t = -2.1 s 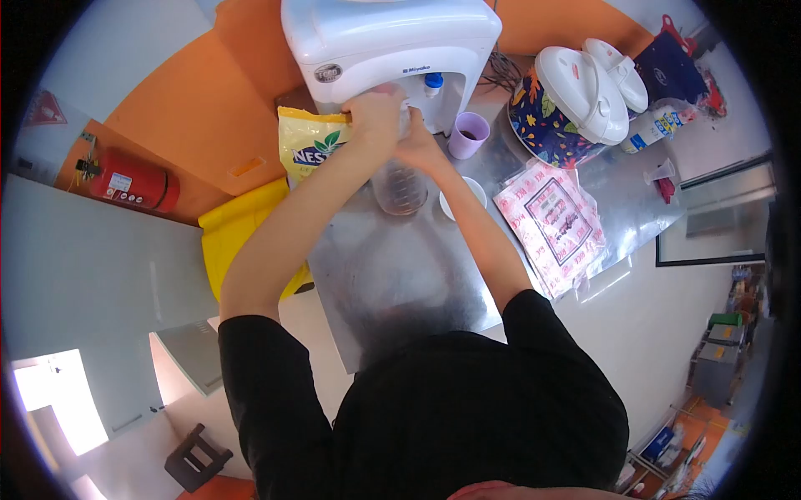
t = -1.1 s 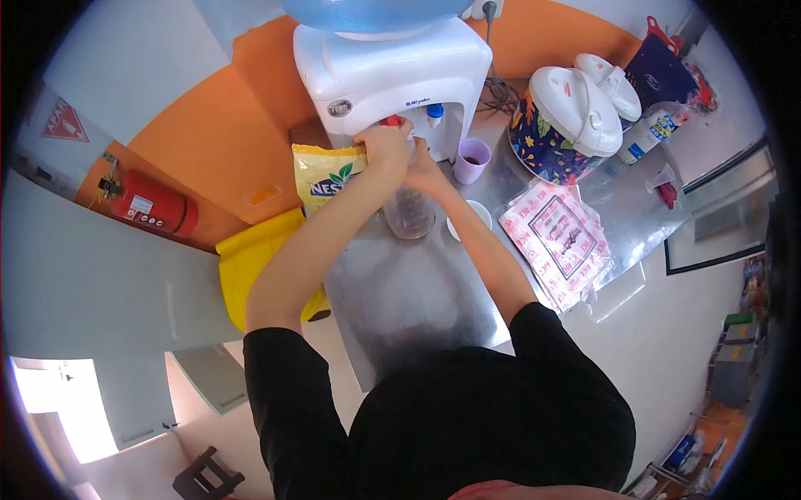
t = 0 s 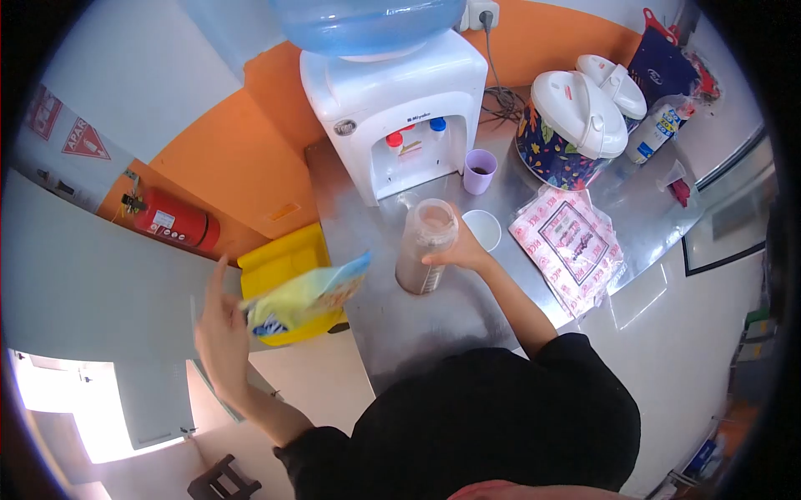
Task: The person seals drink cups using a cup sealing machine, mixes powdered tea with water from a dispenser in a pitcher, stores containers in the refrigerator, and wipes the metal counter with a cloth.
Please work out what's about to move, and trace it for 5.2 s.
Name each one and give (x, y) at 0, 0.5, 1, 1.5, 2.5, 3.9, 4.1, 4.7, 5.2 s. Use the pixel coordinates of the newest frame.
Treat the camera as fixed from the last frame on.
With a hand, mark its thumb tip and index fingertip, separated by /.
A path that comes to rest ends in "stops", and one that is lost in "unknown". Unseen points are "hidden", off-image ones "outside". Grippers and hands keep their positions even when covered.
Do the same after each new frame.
clear plastic pitcher: (425, 246) (568, 112) (505, 221) (466, 281) (439, 296) stops
yellow Nestea pouch: (304, 297) (302, 370) (317, 372) (322, 359) (409, 236) (379, 215) (411, 220) (432, 187) (428, 182)
left hand: (235, 316)/(226, 264) (268, 403)/(242, 370) (289, 402)/(268, 368) (293, 391)/(279, 356) (382, 220)/(378, 211) (358, 263)/(349, 260) (366, 227)/(361, 219) (393, 188)/(392, 190) (385, 178)/(383, 180)
right hand: (423, 259)/(428, 207) (617, 33)/(579, 17) (513, 234)/(519, 162) (458, 314)/(464, 254) (411, 245)/(395, 220) (386, 272)/(383, 261) (393, 237)/(394, 220) (413, 159)/(414, 141) (412, 143)/(408, 127)

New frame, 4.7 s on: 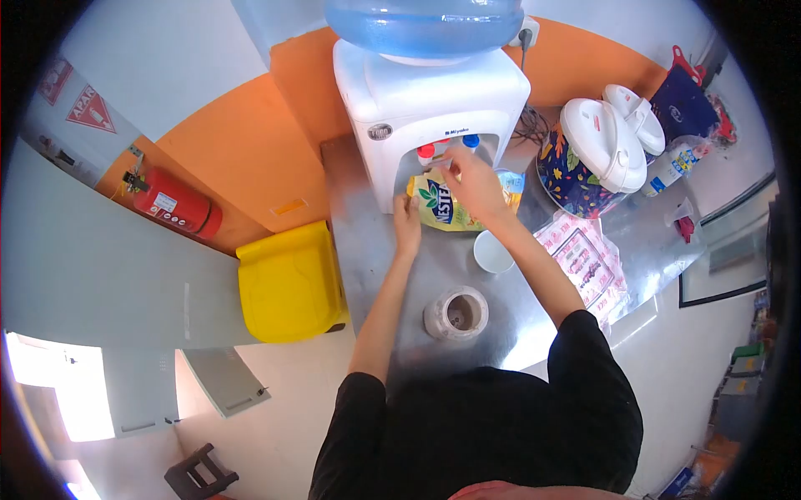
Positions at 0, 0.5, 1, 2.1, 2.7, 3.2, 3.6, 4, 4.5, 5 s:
yellow Nestea pouch: (458, 203) (455, 198) (446, 195) (443, 207) (340, 253) (303, 245) (392, 237) (589, 248) (540, 269) (525, 262)
left hand: (415, 198)/(413, 200) (409, 187)/(406, 189) (405, 183)/(399, 184) (400, 194)/(396, 196) (325, 218)/(321, 216) (293, 202)/(284, 202) (378, 69)/(373, 31) (617, 221)/(611, 186) (469, 261)/(446, 283) (438, 278)/(416, 305)
right hand: (445, 172)/(448, 154) (446, 156)/(446, 139) (456, 171)/(445, 149) (454, 182)/(446, 145) (518, 215)/(511, 199) (477, 239)/(464, 225) (459, 321)/(545, 244) (586, 273)/(581, 241) (602, 278)/(594, 260) (609, 254)/(599, 240)

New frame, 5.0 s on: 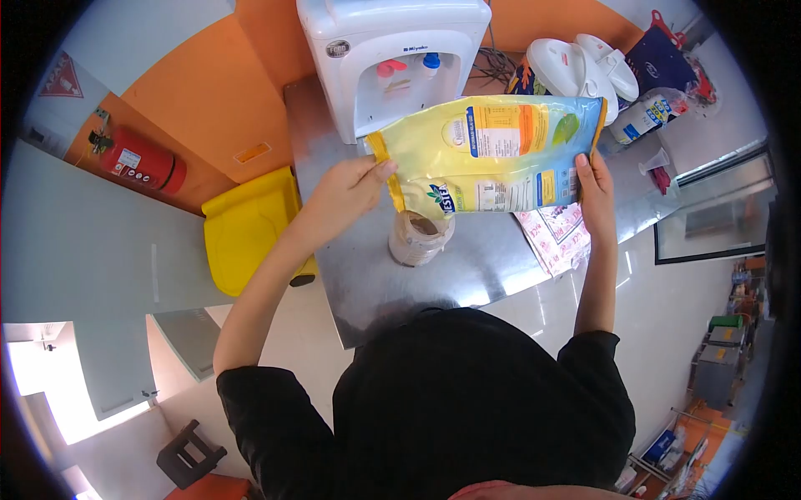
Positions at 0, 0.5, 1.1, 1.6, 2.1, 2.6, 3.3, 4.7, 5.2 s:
clear plastic pitcher: (419, 237) (419, 237) (419, 237) (419, 237) (419, 237) (419, 237) (419, 237) (688, 114) (669, 93)
yellow Nestea pouch: (488, 154) (491, 153) (486, 150) (465, 130) (210, 205) (204, 357) (247, 323) hidden hidden
left hand: (393, 163)/(372, 197) (394, 178)/(374, 207) (375, 205)/(357, 233) (392, 113)/(377, 139) (143, 221)/(150, 243) (187, 376)/(200, 385) (240, 344)/(248, 346) (350, 302)/(340, 284) (367, 257)/(356, 234)
right hand: (580, 157)/(568, 147) (584, 140)/(573, 129) (581, 127)/(572, 119) (547, 140)/(532, 128) (533, 173)/(515, 158) (321, 325)/(310, 316) (322, 324)/(313, 320) unknown

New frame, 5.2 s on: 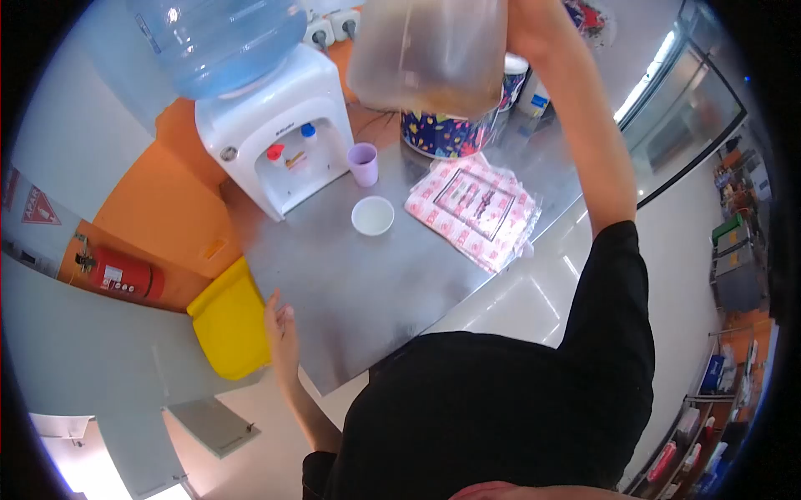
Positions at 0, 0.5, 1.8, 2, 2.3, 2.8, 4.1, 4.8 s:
clear plastic pitcher: (428, 50) outside (312, 235) (312, 241) (319, 201) (327, 202) (334, 198) (328, 189)
left hand: (290, 312)/(279, 296) (301, 307)/(289, 291) (282, 312)/(265, 284) (282, 300)/(265, 268) (279, 210)/(281, 187) (314, 142)/(313, 123) (317, 132)/(306, 124) (336, 144)/(308, 123)

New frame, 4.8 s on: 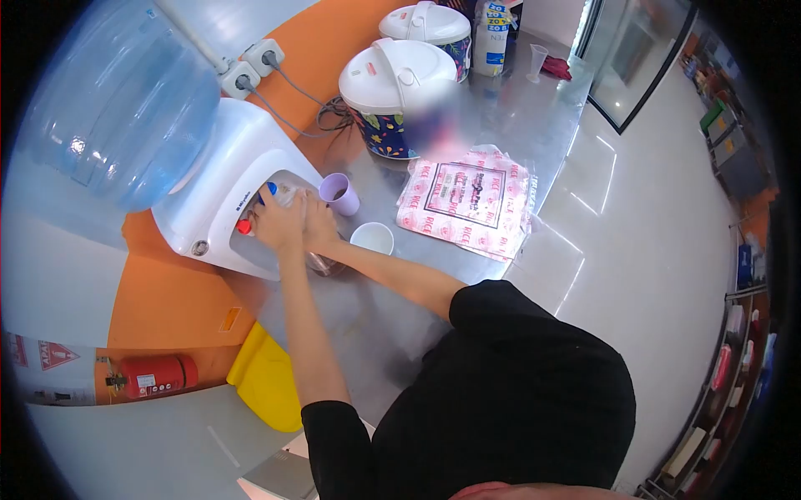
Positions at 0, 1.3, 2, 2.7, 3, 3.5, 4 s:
pack of pink printed rice wrappers: (467, 200) (460, 207) (434, 34) (406, 56) stops
right hand: (292, 233)/(312, 190) (500, 183)/(507, 159) (512, 20)/(505, 16) (454, 51)/(449, 59) (471, 76)/(483, 82) (315, 257)/(316, 207) (311, 259)/(304, 206)

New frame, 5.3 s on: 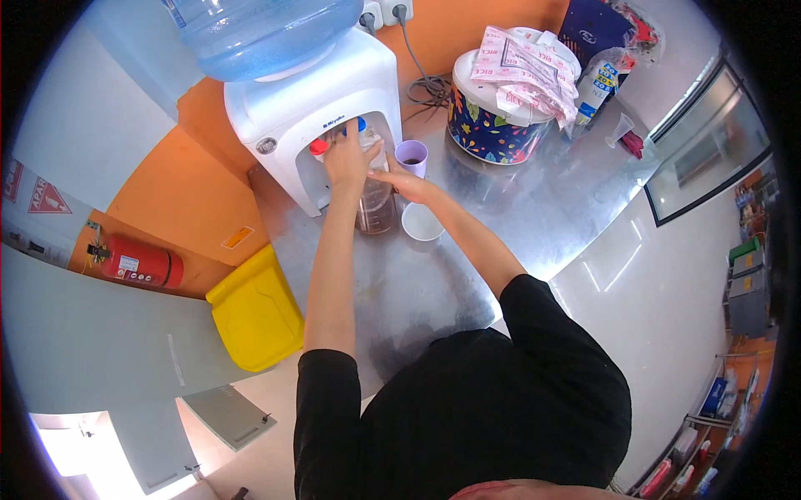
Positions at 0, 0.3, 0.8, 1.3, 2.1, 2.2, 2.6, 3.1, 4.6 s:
clear plastic pitcher: (376, 191) (375, 194) (357, 238) (381, 236) (653, 223) (655, 223) (648, 198) (583, 183) (386, 180)
left hand: (380, 145)/(353, 118) (380, 146)/(357, 118) (316, 269)/(293, 244) (332, 322)/(313, 296) (626, 215)/(630, 215) (626, 210)/(634, 212) (612, 188)/(620, 191) (528, 219)/(506, 214) (360, 157)/(361, 133)
right hand: (369, 171)/(379, 151) (363, 182)/(376, 154) (360, 263)/(366, 213) (387, 239)/(389, 187) (659, 230)/(680, 199) (659, 228)/(683, 197) (658, 194)/(675, 165) (585, 186)/(570, 147) (359, 160)/(366, 136)

